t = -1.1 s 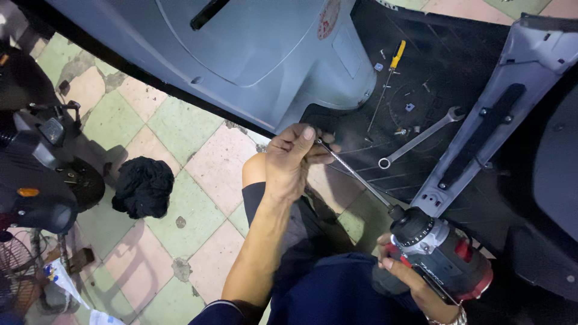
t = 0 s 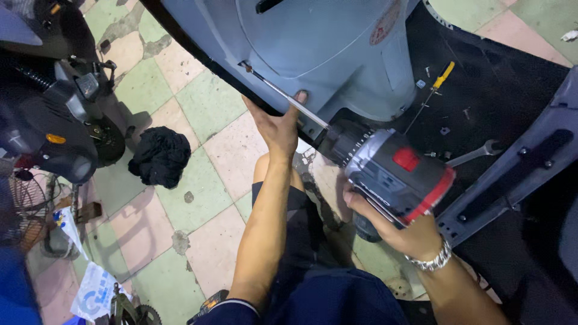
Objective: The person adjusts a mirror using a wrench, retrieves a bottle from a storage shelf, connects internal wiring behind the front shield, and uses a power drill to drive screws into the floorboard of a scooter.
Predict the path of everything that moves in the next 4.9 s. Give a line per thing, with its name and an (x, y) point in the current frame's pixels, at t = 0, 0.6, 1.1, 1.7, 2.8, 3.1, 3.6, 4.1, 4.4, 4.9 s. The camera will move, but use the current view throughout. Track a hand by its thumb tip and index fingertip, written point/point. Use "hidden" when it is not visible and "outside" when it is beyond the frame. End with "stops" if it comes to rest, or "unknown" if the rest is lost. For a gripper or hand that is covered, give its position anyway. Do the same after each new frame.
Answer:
black and red cordless drill: (387, 173) (376, 148) (365, 145) (356, 171) (478, 305) (484, 315) (485, 315) (466, 266) (509, 224) outside
small silver screw: hidden hidden hidden hidden (395, 137) (391, 140) (391, 153) (374, 141) (347, 78) (383, 115)
left hand: (304, 95)/(249, 77) (305, 97)/(246, 81) (305, 96)/(246, 80) (304, 98)/(245, 89) (385, 137)/(391, 133) (376, 141)/(388, 134) (380, 147)/(389, 142) (370, 140)/(380, 126) (328, 106)/(315, 68) (245, 65)/(170, 37)
right hand: (350, 197)/(352, 180) (346, 182)/(346, 167) (340, 172)/(345, 153) (372, 190)/(366, 170) (417, 290)/(427, 276) (417, 298)/(438, 280) (419, 298)/(440, 280) (412, 271)/(412, 249) (425, 221)/(432, 200) (474, 235)/(482, 209)

